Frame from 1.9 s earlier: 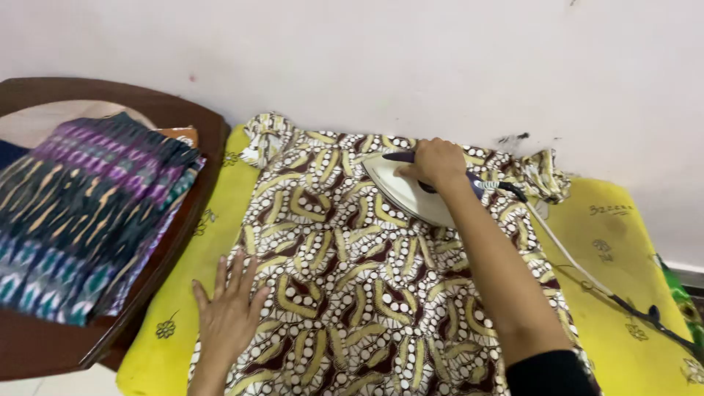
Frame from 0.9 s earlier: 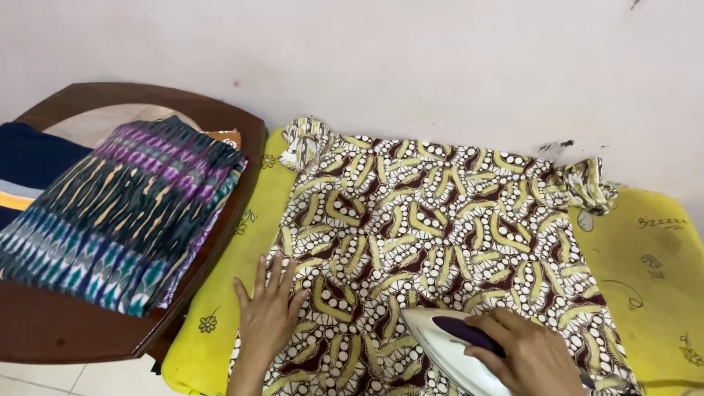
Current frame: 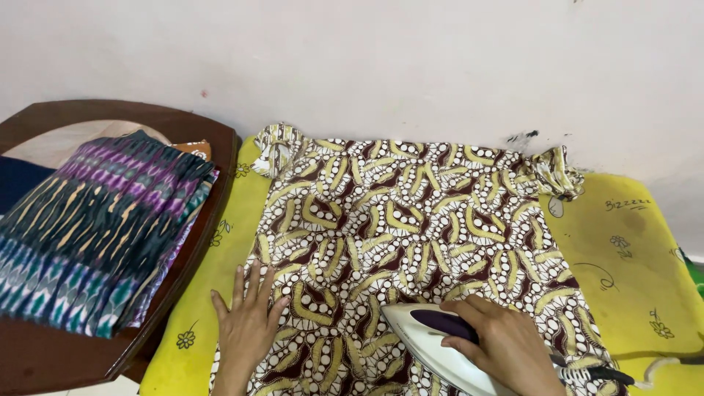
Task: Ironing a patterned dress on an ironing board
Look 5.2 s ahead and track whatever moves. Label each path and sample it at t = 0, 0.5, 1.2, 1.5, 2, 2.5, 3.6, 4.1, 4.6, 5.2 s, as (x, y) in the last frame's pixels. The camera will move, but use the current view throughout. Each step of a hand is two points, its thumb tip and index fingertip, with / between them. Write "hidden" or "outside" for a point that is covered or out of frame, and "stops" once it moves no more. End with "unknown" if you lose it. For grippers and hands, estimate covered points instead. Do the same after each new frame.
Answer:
white and purple iron: (453, 344) (453, 346) (455, 347) (453, 346) (455, 348) (457, 350) (455, 354) (459, 353) (351, 229) (330, 258)
right hand: (440, 339)/(444, 308) (438, 341)/(445, 310) (440, 340)/(446, 307) (440, 340)/(446, 308) (441, 340)/(446, 309) (442, 342)/(447, 308) (442, 346)/(445, 310) (451, 345)/(433, 314) (336, 202)/(320, 190) (304, 232)/(290, 223)

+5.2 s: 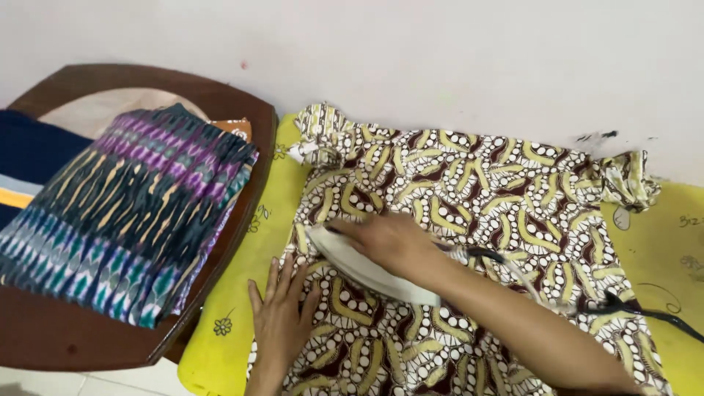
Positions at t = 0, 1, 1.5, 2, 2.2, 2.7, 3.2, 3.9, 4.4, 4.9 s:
white and purple iron: (376, 262) (378, 320) outside outside outside (338, 206) (500, 349) (568, 370) (633, 224) outside
left hand: (319, 291)/(307, 263) (250, 344)/(249, 349) (245, 367)/(218, 340) (211, 384)/(179, 373) (280, 359)/(262, 347) (316, 335)/(281, 300) (313, 334)/(282, 297) (306, 337)/(278, 299) (299, 336)/(272, 300) (293, 331)/(269, 297)
right hand: (350, 232)/(334, 220) (357, 267)/(363, 259) (334, 347)/(349, 320) (277, 369)/(252, 359) (359, 375)/(384, 345) (316, 192)/(342, 173) (517, 335)/(516, 335) (542, 361)/(537, 361) (598, 196)/(637, 210) (617, 371)/(641, 380)

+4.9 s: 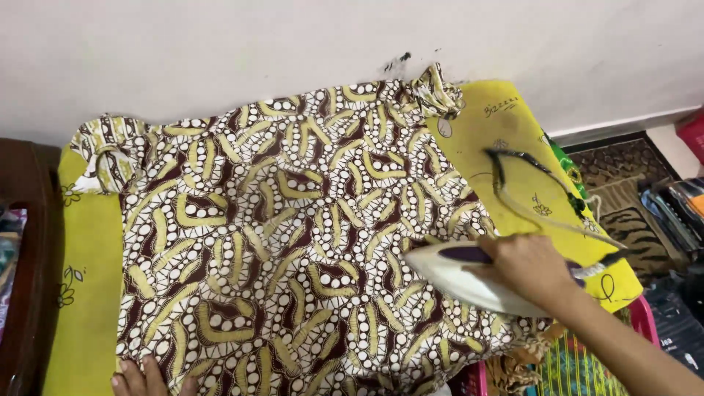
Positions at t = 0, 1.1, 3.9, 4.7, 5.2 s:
white and purple iron: (486, 275) (578, 223) stops
brown and yellow patterned dress: (308, 242) (328, 260) (323, 260) (325, 248) (325, 249)
left hand: (193, 375)/(144, 356) (102, 222)/(98, 217) outside/(152, 377) (185, 213)/(162, 195) (187, 334)/(162, 297)
right hand: (467, 260)/(486, 257) (437, 128)/(443, 127) (520, 261)/(508, 239) (434, 133)/(445, 125) (479, 267)/(490, 234)

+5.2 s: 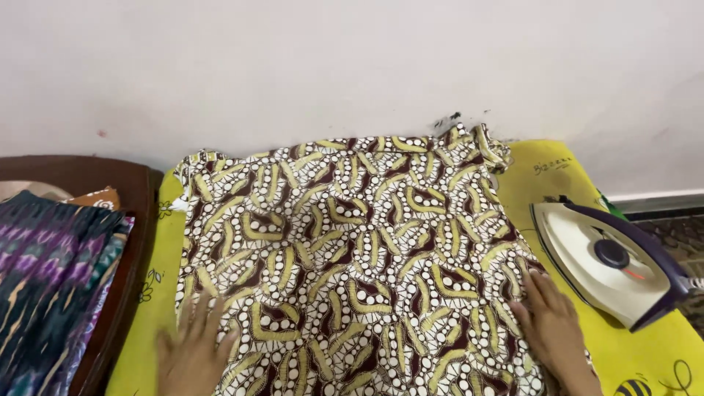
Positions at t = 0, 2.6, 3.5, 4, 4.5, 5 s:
white and purple iron: (605, 260) (604, 253) (518, 239) (532, 275) (496, 276) (426, 213)
left hand: (237, 328)/(220, 293) outside (181, 324)/(162, 300) (180, 323)/(162, 299) (180, 321)/(164, 298) (171, 326)/(150, 302)
right hand: (509, 303)/(522, 271) (601, 222)/(601, 203) (521, 200)/(507, 183) (530, 239)/(519, 219) (483, 250)/(494, 250) (397, 195)/(418, 193)

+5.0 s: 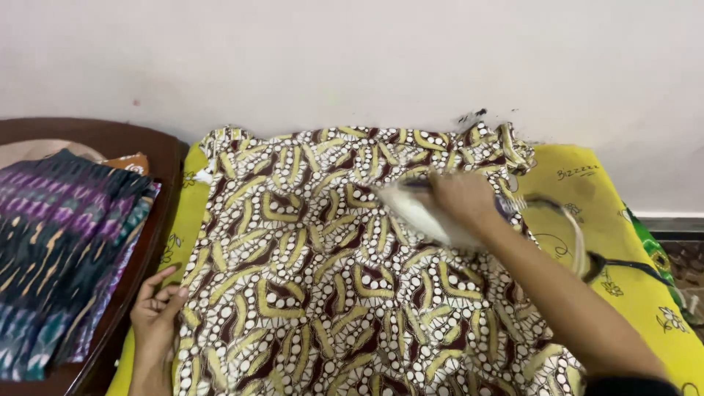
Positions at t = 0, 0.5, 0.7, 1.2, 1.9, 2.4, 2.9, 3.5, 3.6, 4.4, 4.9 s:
white and purple iron: (442, 211) (422, 328) (388, 288) (290, 253) (263, 269) (243, 317) (274, 327) (325, 337) (383, 335) (431, 334) (409, 187)
left hand: (190, 292)/(173, 268) (195, 288)/(182, 268) (191, 287)/(181, 270) (193, 287)/(181, 270) (197, 352)/(168, 317) (172, 385)/(142, 365) (166, 390)/(129, 369) (170, 389)/(143, 364) (174, 382)/(154, 355) (182, 338)/(174, 342) (180, 332)/(167, 341)
right hand: (415, 191)/(436, 190) (397, 338)/(412, 318) (361, 276)/(361, 262) (260, 254)/(278, 234) (218, 275)/(252, 253) (198, 324)/(228, 298) (234, 347)/(263, 314) (300, 341)/(324, 316) (354, 345)/(379, 324) (408, 325)/(417, 320) (385, 175)/(406, 164)

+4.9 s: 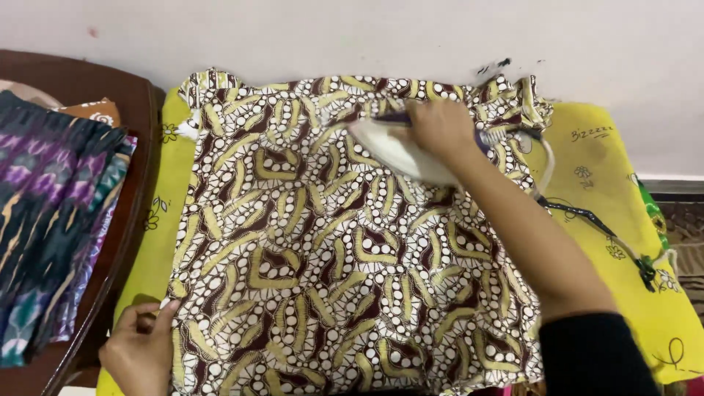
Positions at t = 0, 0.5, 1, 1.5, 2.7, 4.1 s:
white and purple iron: (418, 146) (489, 316) (538, 157) (561, 297) (607, 259) (681, 302)
brown and yellow patterned dress: (367, 231) (367, 231) (367, 231) (367, 231) (367, 231) (389, 212)
left hand: (174, 302)/(160, 311) (166, 305)/(153, 310) (170, 306)/(159, 317) (145, 343)/(152, 368) (144, 349)/(143, 372) (135, 76)/(137, 83)
right hand: (392, 132)/(415, 120) (469, 306)/(488, 307) (510, 135)/(545, 140) (551, 303)/(570, 290) (590, 220)/(635, 236) (602, 75)/(609, 84)

